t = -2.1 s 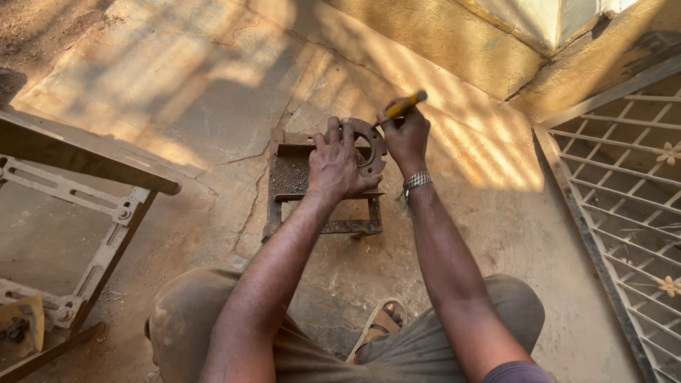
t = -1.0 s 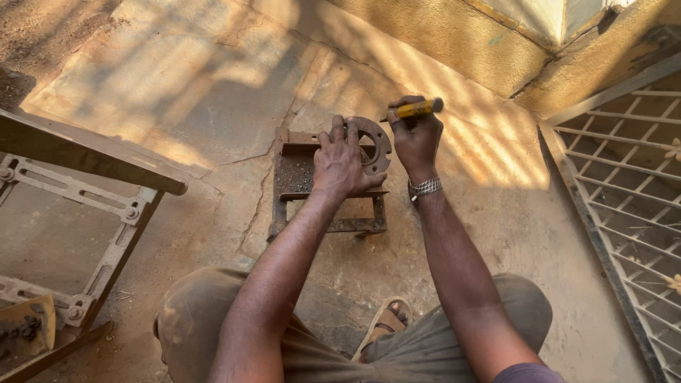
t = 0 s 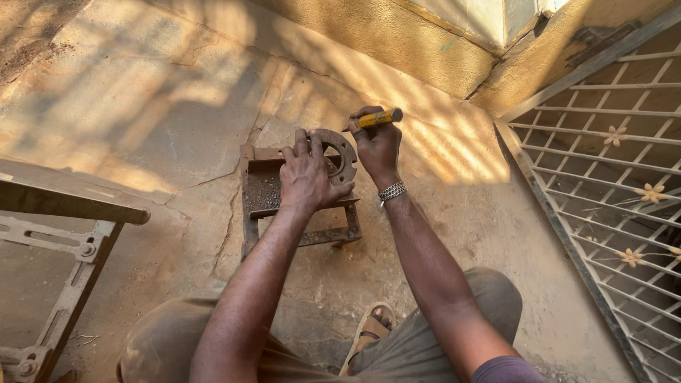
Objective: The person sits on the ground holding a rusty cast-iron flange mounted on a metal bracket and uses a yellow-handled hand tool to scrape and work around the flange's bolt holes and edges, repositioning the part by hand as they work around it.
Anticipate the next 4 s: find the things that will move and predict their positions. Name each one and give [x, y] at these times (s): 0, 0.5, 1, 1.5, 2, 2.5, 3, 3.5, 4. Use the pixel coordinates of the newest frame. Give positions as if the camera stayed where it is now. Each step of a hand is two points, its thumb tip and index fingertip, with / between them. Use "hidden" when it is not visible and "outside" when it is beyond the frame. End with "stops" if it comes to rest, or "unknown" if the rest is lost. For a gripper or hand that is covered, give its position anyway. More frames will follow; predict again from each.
yellow-handled chisel: [372, 120] [377, 120] [376, 122] [375, 117] [367, 117] [361, 115] [368, 128] [378, 142] [385, 153]
right hand: [350, 123]/[354, 118] [349, 123]/[353, 117] [351, 124]/[352, 118] [350, 123]/[355, 114] [352, 121]/[357, 114] [348, 126]/[355, 120] [348, 135]/[358, 126] [358, 142]/[367, 139] [371, 145]/[373, 150]

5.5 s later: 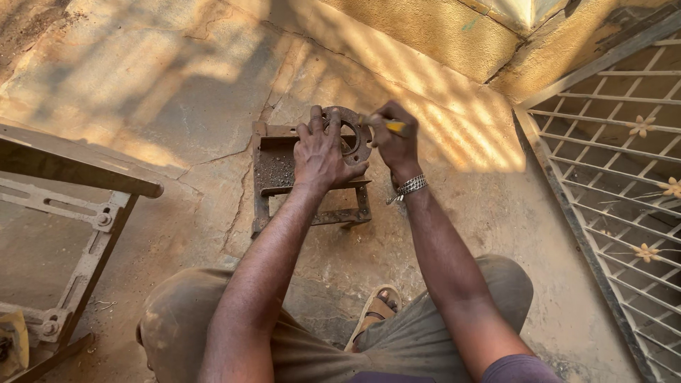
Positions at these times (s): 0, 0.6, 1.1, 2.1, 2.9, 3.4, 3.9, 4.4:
yellow-handled chisel: [386, 124] [391, 123] [390, 116] [389, 112] [403, 105] [398, 101] [392, 100] [393, 100]
right hand: [379, 110]/[379, 118] [384, 112]/[382, 121] [380, 104]/[379, 112] [381, 100]/[378, 107] [396, 90]/[396, 107] [392, 83]/[398, 106] [387, 81]/[396, 102] [386, 83]/[395, 102]

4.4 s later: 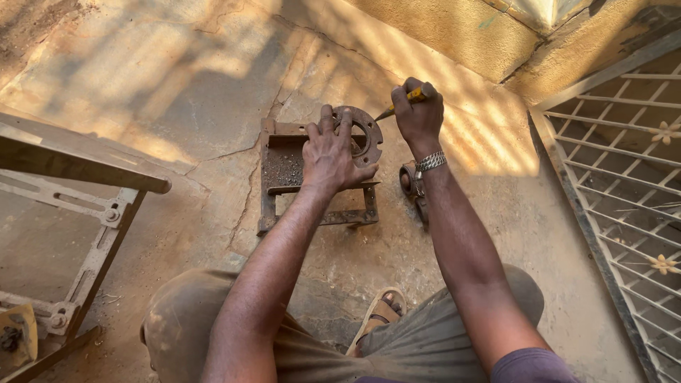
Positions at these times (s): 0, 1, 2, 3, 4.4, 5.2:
yellow-handled chisel: [405, 101] [404, 110] [400, 111] [407, 128] [405, 140] [411, 123]
left hand: [374, 171]/[344, 113] [373, 172]/[344, 113] [374, 171]/[345, 113] [372, 170]/[344, 110] [333, 143]/[312, 130] [385, 159]/[345, 99]
right hand: [399, 84]/[408, 104] [396, 95]/[403, 113] [391, 100]/[397, 116] [384, 129]/[393, 128] [407, 129]/[389, 127] [398, 122]/[397, 111]

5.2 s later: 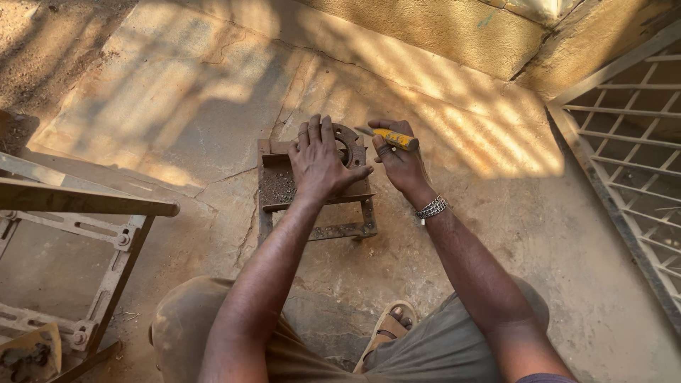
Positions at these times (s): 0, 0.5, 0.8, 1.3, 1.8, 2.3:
yellow-handled chisel: [388, 136] [380, 117] [377, 102] [376, 93] [374, 97] [362, 94]
right hand: [374, 136]/[375, 125] [366, 115]/[378, 109] [361, 102]/[370, 94] [356, 95]/[362, 87] [358, 97]/[369, 88] [349, 92]/[358, 81]

